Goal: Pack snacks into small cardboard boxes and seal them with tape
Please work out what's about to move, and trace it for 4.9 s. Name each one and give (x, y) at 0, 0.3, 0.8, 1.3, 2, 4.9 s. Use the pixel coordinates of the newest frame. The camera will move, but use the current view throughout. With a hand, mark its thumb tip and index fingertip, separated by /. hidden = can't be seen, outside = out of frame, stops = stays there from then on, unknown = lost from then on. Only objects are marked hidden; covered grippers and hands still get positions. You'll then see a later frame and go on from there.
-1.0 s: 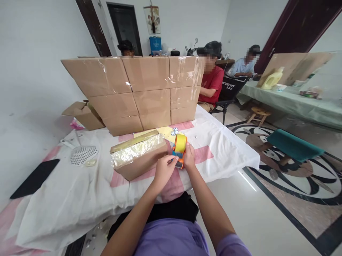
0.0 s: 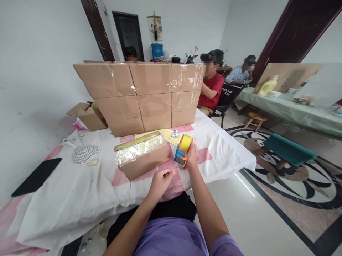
orange and blue tape dispenser with yellow roll: (183, 151) (184, 150) (187, 151) (185, 159) (188, 150) (182, 142)
strip of clear tape: (174, 169) (179, 166) hidden hidden (180, 166) hidden
left hand: (174, 172)/(173, 179) (175, 173)/(175, 177) (167, 177)/(166, 173) (183, 156)/(180, 136) (177, 174)/(174, 178) unknown
right hand: (193, 140)/(186, 143) (195, 140)/(187, 142) (196, 141)/(188, 144) (193, 150)/(181, 146) (197, 141)/(187, 141) (189, 135)/(184, 136)

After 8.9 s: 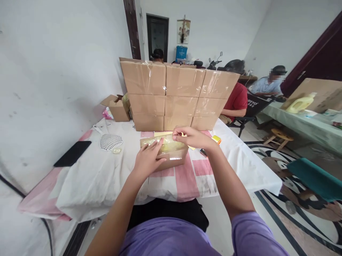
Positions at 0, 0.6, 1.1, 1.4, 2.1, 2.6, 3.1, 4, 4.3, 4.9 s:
small white and blue sticker: hidden hidden hidden hidden hidden (192, 136) (185, 155) (182, 154) stops
left hand: (163, 157)/(164, 139) (163, 159)/(168, 149) (156, 160)/(161, 152) stops
right hand: (172, 137)/(176, 142) (166, 140)/(171, 136) (184, 145)/(178, 145) (197, 135)/(194, 135) (191, 138)/(189, 139) (194, 134)/(191, 135) (189, 151)/(188, 155) (183, 154)/(183, 155) (182, 153)/(182, 154) (182, 158)/(179, 155)

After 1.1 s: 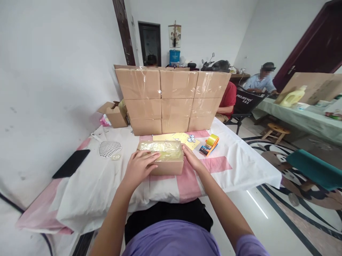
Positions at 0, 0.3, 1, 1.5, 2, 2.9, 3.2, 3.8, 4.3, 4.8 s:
small white and blue sticker: hidden hidden hidden (190, 136) (185, 156) (182, 155) (182, 155) (180, 156) hidden hidden
right hand: (182, 145)/(177, 146) (195, 135)/(192, 135) (189, 139)/(188, 139) (192, 134)/(190, 135) (188, 152)/(187, 155) (182, 154)/(183, 155) (182, 154)/(182, 155) (181, 158)/(179, 156) (183, 161)/(179, 158) (184, 162)/(180, 156)

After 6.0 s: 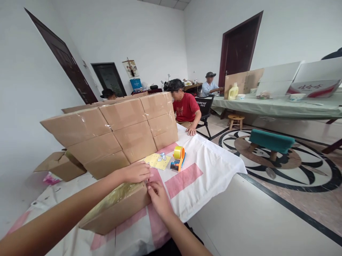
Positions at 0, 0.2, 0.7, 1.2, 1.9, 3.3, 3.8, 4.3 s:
small cardboard box with taped top: (118, 206) (119, 205) (118, 209) (121, 209) (118, 214) (117, 216) (117, 216) (110, 211)
left hand: (152, 175)/(146, 182) (152, 174)/(146, 181) (152, 174)/(146, 181) (152, 176)/(146, 182) (151, 176)/(145, 180) (152, 174)/(145, 181) (150, 175)/(144, 181) (126, 172)/(127, 170)
right hand: (149, 186)/(144, 188) (150, 186)/(144, 189) (148, 185)/(144, 188) (150, 186)/(145, 190) (148, 187)/(144, 194) (148, 186)/(145, 189) (148, 190)/(145, 192) (144, 208)/(145, 208)

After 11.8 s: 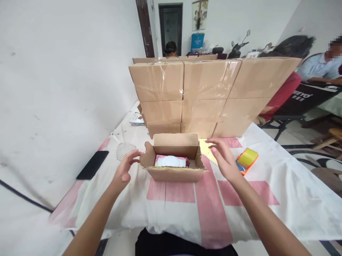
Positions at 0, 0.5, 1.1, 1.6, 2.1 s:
orange and blue tape dispenser with yellow roll: (246, 161) (246, 161) (246, 161) (240, 163) (231, 183)
left hand: (129, 173)/(143, 150) (149, 160)/(147, 147) (180, 170)/(177, 156) (197, 183)/(202, 177) (241, 200)/(241, 211)
right hand: (207, 148)/(200, 143) (204, 144)/(200, 136) (200, 158)/(192, 149) (241, 157)/(242, 157) (250, 186)/(235, 188)

